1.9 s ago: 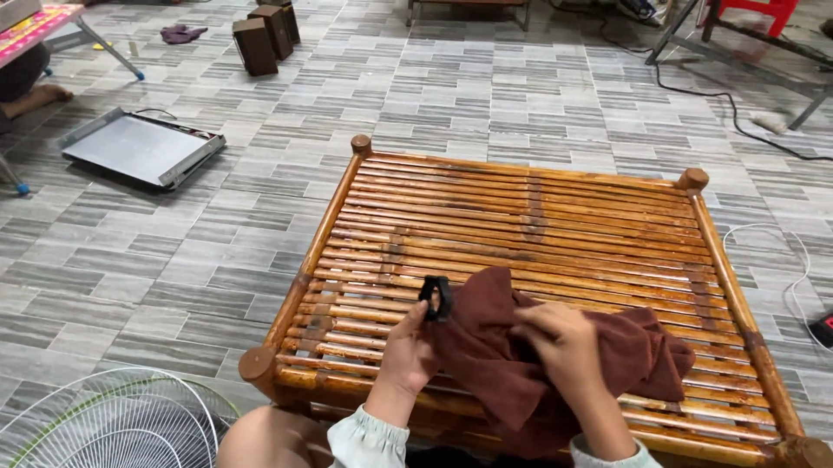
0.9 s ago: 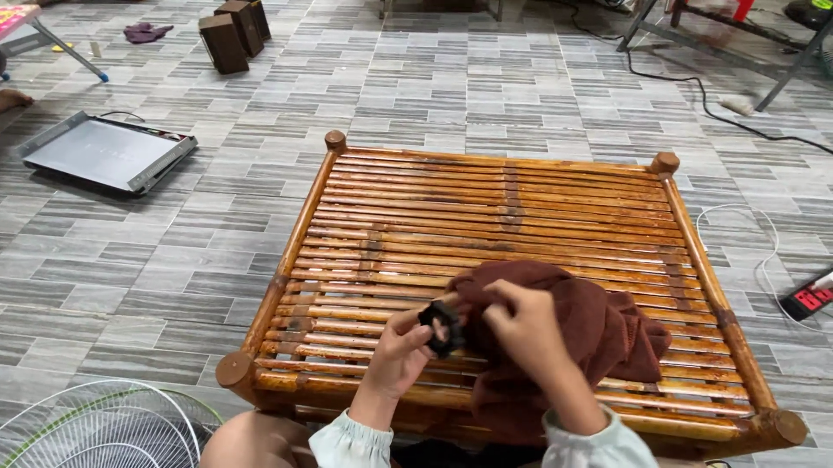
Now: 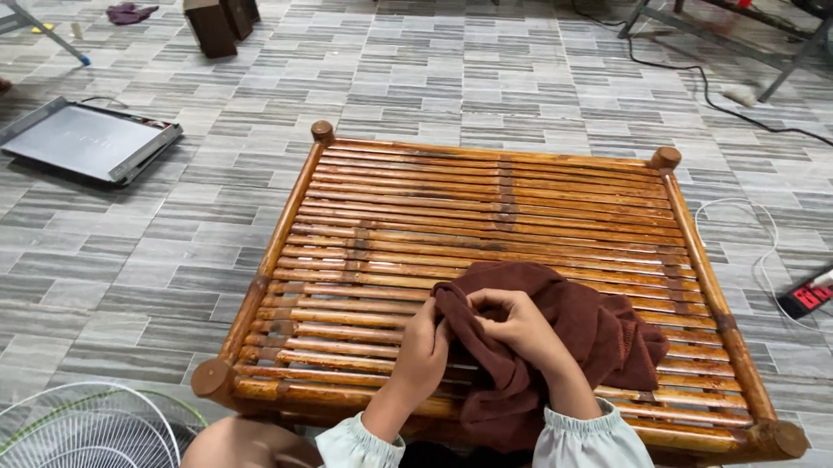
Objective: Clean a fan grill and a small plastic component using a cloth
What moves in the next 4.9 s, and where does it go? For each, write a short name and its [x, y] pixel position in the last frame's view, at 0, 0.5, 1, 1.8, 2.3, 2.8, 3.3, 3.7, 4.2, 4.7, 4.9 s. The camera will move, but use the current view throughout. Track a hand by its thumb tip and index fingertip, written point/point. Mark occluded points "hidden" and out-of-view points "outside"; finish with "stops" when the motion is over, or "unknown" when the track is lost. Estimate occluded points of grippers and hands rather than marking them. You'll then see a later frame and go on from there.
left hand: [448, 322]/[460, 300] [449, 309]/[461, 299] [457, 318]/[468, 311] [441, 307]/[448, 301] [453, 312]/[457, 305] [457, 320]/[463, 309] [455, 318]/[453, 323] [454, 320]/[458, 326] [461, 325]/[471, 309] [441, 315]/[439, 301] [429, 301]/[430, 306]
right hand: [471, 322]/[461, 314] [480, 323]/[472, 308] [480, 337]/[471, 319] [479, 326]/[467, 302] [485, 315]/[474, 296] [489, 314]/[486, 293] [487, 326]/[477, 298] [485, 309]/[480, 295] [488, 318]/[489, 312] [524, 295]/[520, 286] [575, 279]/[568, 266]

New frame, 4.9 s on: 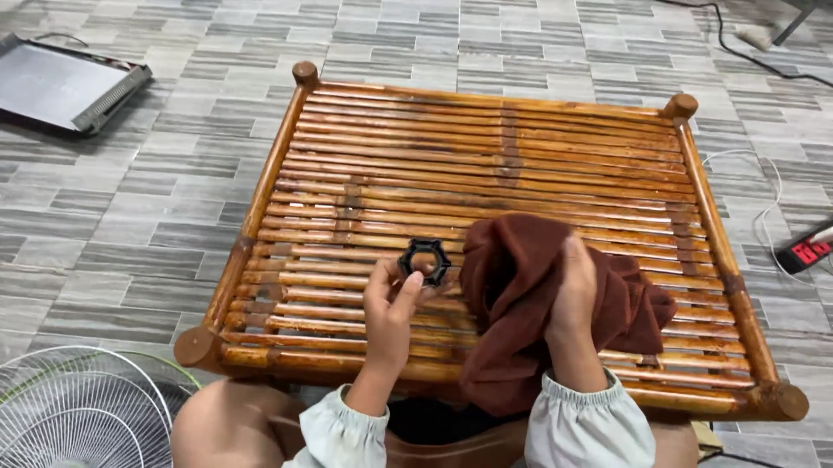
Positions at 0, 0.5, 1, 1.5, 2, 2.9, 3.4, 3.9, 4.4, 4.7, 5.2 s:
black plastic ring nut: [424, 263] [440, 282] [440, 285] [443, 285] [448, 271] [450, 268] [459, 267] [456, 267] [457, 269] [450, 268] [451, 278]
left hand: [417, 270]/[419, 275] [461, 295]/[455, 264] [456, 295]/[456, 263] [459, 295]/[458, 261] [448, 286]/[448, 260] [451, 287]/[456, 275] [508, 407]/[531, 367] outside [463, 284]/[449, 245] [452, 277]/[447, 259] [456, 288]/[462, 265]
right hand: [573, 242]/[565, 228] [478, 275]/[485, 266] [489, 286]/[488, 262] [486, 292]/[483, 263] [487, 293]/[488, 263] [483, 289]/[482, 247] [492, 286]/[476, 241] [491, 285]/[474, 243] [491, 286]/[479, 249] [487, 283]/[491, 270] [485, 299]/[470, 253]

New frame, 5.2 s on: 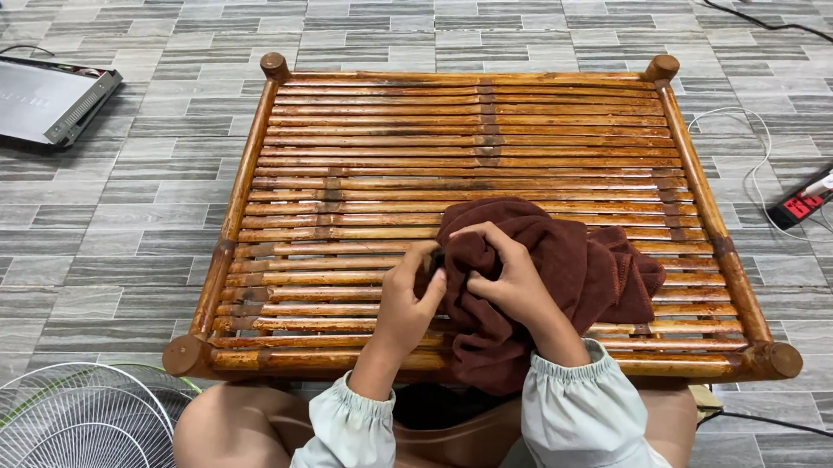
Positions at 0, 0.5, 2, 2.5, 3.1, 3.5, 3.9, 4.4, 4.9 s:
right hand: [469, 281]/[450, 236] [475, 265]/[465, 228] [462, 269]/[463, 238] [466, 271]/[468, 254] [464, 277]/[460, 244] [458, 274]/[462, 248] [461, 274]/[457, 249] [466, 282]/[454, 244] [470, 272]/[465, 252]

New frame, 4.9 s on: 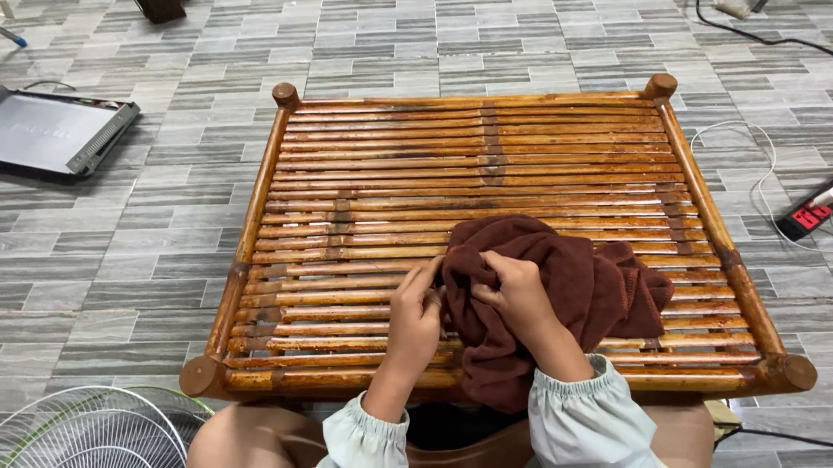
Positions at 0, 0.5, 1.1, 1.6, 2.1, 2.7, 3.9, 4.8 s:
black plastic ring nut: hidden hidden hidden hidden [430, 275] [436, 271] [441, 292] [441, 292]
left hand: [436, 283]/[445, 254] [436, 289]/[453, 246] [436, 285]/[452, 243] [436, 289]/[448, 249] [435, 271]/[439, 263] [433, 273]/[428, 266] [443, 280]/[431, 289] [440, 279]/[430, 285]

